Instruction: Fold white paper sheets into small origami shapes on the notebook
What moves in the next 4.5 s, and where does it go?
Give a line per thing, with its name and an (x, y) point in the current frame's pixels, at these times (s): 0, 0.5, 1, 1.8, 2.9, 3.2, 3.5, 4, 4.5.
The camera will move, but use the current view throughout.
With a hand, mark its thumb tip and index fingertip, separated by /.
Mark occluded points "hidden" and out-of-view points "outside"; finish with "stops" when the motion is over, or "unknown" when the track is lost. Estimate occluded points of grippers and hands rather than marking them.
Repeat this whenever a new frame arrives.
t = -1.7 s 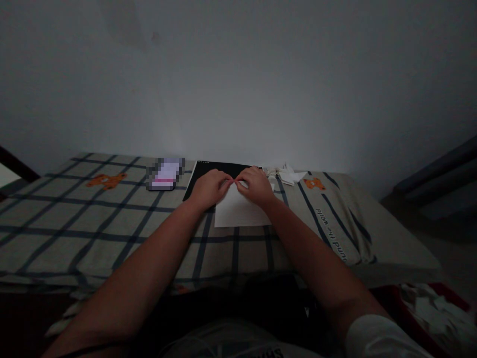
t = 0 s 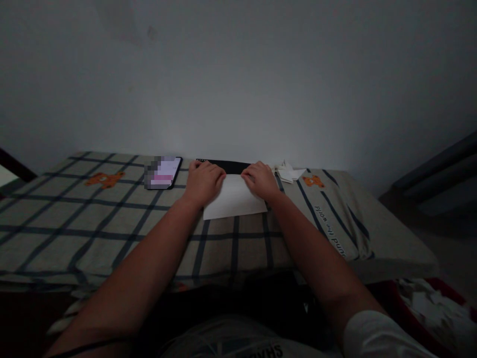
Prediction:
right hand: (243, 176)/(242, 178) (237, 180)/(238, 181) (250, 174)/(249, 176) (239, 179)/(238, 178) (251, 176)/(250, 177) (254, 174)/(254, 176) (252, 172)/(250, 172) (239, 180)/(237, 181) (245, 178)/(243, 180)

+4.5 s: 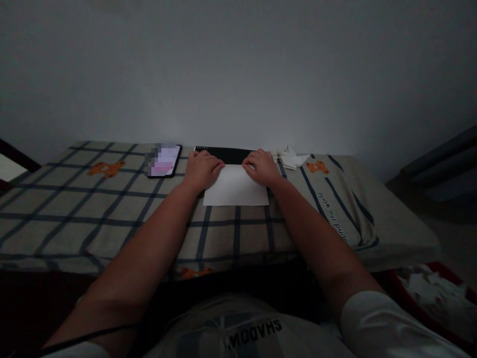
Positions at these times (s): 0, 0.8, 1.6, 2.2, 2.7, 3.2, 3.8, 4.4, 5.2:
white paper sheet: (236, 186) (241, 182) (236, 178) (233, 166) (231, 172) (233, 166) (233, 169) (237, 168) (238, 169)
left hand: (223, 165)/(225, 167) (218, 162)/(221, 162) (215, 159)/(216, 160) (215, 159)/(216, 159) (213, 156)/(215, 156) (214, 158)/(214, 151) (211, 152)/(214, 150) (214, 153)/(216, 152) (214, 155)/(216, 154)
right hand: (245, 165)/(244, 168) (252, 163)/(250, 164) (244, 167)/(243, 161) (233, 184)/(230, 185) (236, 169)/(240, 172) (250, 157)/(251, 157) (248, 155)/(249, 157) (258, 149)/(259, 150) (260, 147)/(260, 150)

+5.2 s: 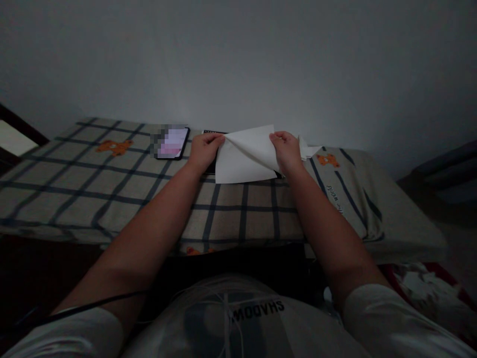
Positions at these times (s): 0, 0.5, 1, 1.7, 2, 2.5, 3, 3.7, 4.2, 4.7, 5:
white paper sheet: (247, 155) (247, 153) (249, 154) (249, 155) (247, 156) (240, 164) (255, 177) stops
left hand: (224, 138)/(225, 138) (222, 136)/(224, 137) (223, 137)/(224, 137) (222, 137)/(225, 137) (221, 137)/(224, 137) (225, 139)/(229, 140) (242, 151)/(242, 151) (241, 151)/(241, 151) (240, 156)/(240, 156) (240, 157)/(240, 157) (239, 152)/(239, 152)
right hand: (271, 134)/(271, 137) (272, 132)/(272, 135) (272, 132)/(270, 134) (273, 132)/(270, 134) (268, 138)/(269, 139) (247, 162)/(246, 161) (240, 153)/(247, 153) (242, 154)/(243, 153) (243, 156)/(244, 156) (243, 156)/(243, 156) (242, 151)/(241, 150)

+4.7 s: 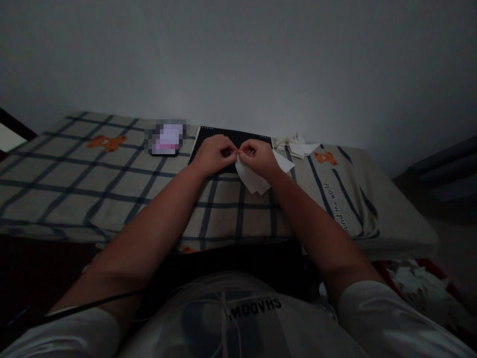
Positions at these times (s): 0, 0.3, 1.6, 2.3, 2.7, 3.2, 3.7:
white paper sheet: (254, 176) (253, 173) (242, 163) (235, 159) stops
left hand: (237, 155)/(238, 154) (236, 149)/(236, 149) (218, 138)/(220, 135) (229, 156)/(228, 145) stops
right hand: (240, 153)/(240, 154) (239, 148)/(239, 147) (268, 129)/(261, 137) (264, 143)/(264, 145) (262, 151)/(262, 153) (262, 155)/(263, 158) (263, 148)/(263, 152)

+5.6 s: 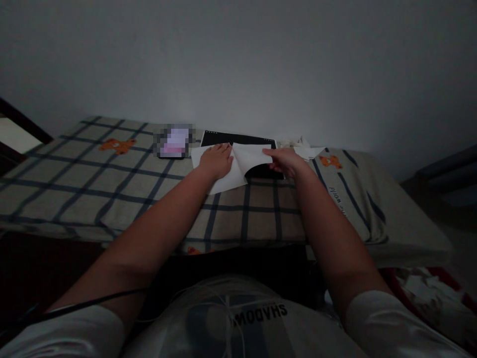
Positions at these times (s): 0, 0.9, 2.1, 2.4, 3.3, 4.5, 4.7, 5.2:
white paper sheet: (238, 164) (238, 161) (238, 157) (239, 157) (239, 153) stops
right hand: (264, 151)/(267, 158) (266, 155)/(268, 161) (264, 157)/(267, 157) (267, 154)/(269, 156) (268, 152)/(270, 156) (270, 153)/(274, 156) stops

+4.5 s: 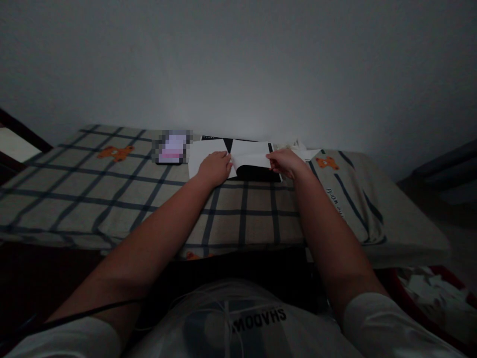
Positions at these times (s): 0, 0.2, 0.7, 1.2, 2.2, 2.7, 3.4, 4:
left hand: (232, 164)/(233, 157) (232, 165)/(231, 155) (232, 164)/(232, 156) (234, 165)/(231, 166) (234, 164)/(231, 166) (235, 164)/(232, 167) (235, 164)/(232, 167) (237, 181)/(235, 165)
right hand: (267, 156)/(270, 159) (268, 154)/(270, 161) (270, 155)/(271, 163) (272, 157)/(273, 163) (277, 160)/(278, 167) (275, 157)/(274, 166) (278, 160)/(279, 165) (274, 158)/(276, 158)

